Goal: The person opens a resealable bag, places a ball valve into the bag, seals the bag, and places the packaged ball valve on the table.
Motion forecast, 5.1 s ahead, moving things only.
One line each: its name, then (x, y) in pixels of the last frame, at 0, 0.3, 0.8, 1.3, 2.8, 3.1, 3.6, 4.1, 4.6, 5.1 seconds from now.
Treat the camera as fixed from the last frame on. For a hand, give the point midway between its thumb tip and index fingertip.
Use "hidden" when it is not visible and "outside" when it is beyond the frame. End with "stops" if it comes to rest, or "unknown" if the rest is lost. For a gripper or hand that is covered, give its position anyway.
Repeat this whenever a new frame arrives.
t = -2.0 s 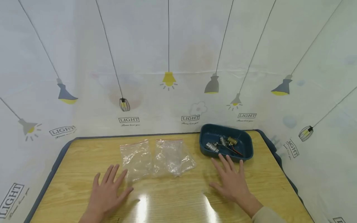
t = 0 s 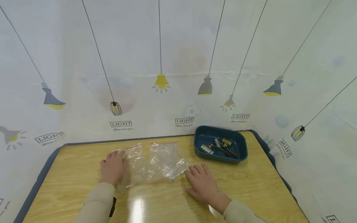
clear resealable plastic bag: (133, 166) (132, 167) (131, 168) (132, 174) (150, 199) (155, 199) (158, 199) (159, 199) stops
left hand: (128, 153) (124, 152) (122, 152) (126, 152) (158, 174) (162, 177) (165, 178) stops
right hand: (185, 177) (186, 178) (185, 178) (185, 178) (176, 175) (172, 176) (172, 178) (172, 178) (172, 181) (173, 182)

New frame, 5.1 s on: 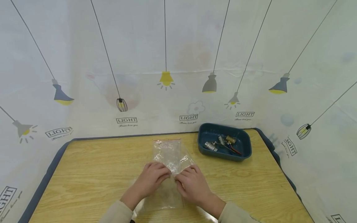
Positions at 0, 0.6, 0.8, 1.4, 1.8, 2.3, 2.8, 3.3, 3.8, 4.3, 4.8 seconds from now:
clear resealable plastic bag: (165, 194) (162, 196) (160, 196) (158, 195) (158, 193) (160, 190) (160, 193) (158, 187) (158, 185) (161, 183) (163, 182)

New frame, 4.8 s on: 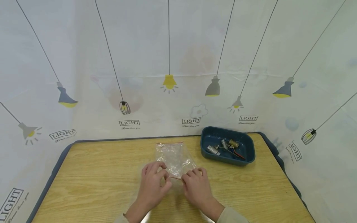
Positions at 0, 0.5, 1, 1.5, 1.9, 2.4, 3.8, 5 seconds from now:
left hand: (168, 177) (166, 175) (166, 172) (172, 178) (169, 179) (172, 181) (166, 186) (163, 183)

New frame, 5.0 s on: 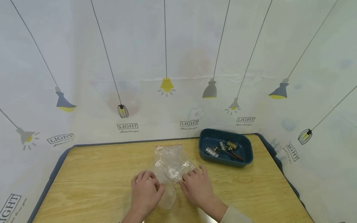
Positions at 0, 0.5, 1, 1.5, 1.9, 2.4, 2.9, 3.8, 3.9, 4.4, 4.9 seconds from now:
silver ball valve with lever handle: (213, 152) (213, 152) (213, 152) (213, 152) (213, 152) (213, 152) (211, 150) (210, 147) (210, 147) (208, 149) (200, 156)
right hand: (183, 179) (195, 170) (208, 156) (211, 148) (211, 150) (210, 150) (210, 149) (207, 144) (207, 144) (206, 148) (198, 154)

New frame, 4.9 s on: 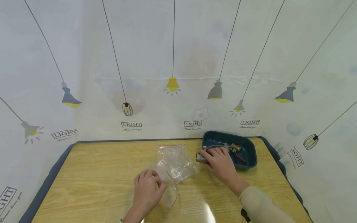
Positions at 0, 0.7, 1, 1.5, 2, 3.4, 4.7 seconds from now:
silver ball valve with lever handle: (204, 157) (183, 174) (177, 181) (176, 182) (176, 184) (172, 189) (171, 188)
left hand: (164, 182) (166, 179) (166, 177) (166, 176) (167, 176) (169, 176) (171, 177)
right hand: (201, 155) (181, 171) (176, 178) (175, 181) (174, 182) (173, 188) (175, 187)

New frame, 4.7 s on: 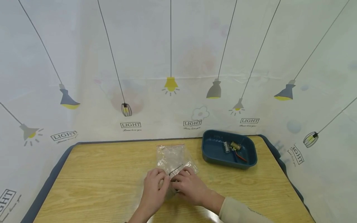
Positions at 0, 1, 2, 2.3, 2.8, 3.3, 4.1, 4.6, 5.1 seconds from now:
clear resealable plastic bag: (162, 190) (167, 190) (168, 185) (169, 185) (169, 184) (169, 184) (171, 184) (171, 184) (168, 185)
left hand: (170, 177) (167, 175) (159, 172) (160, 172) (158, 160) (162, 165) (157, 174) (161, 180) (156, 170)
right hand: (175, 187) (173, 191) (176, 178) (175, 180) (176, 180) (177, 179) (185, 170) (187, 168) (184, 172)

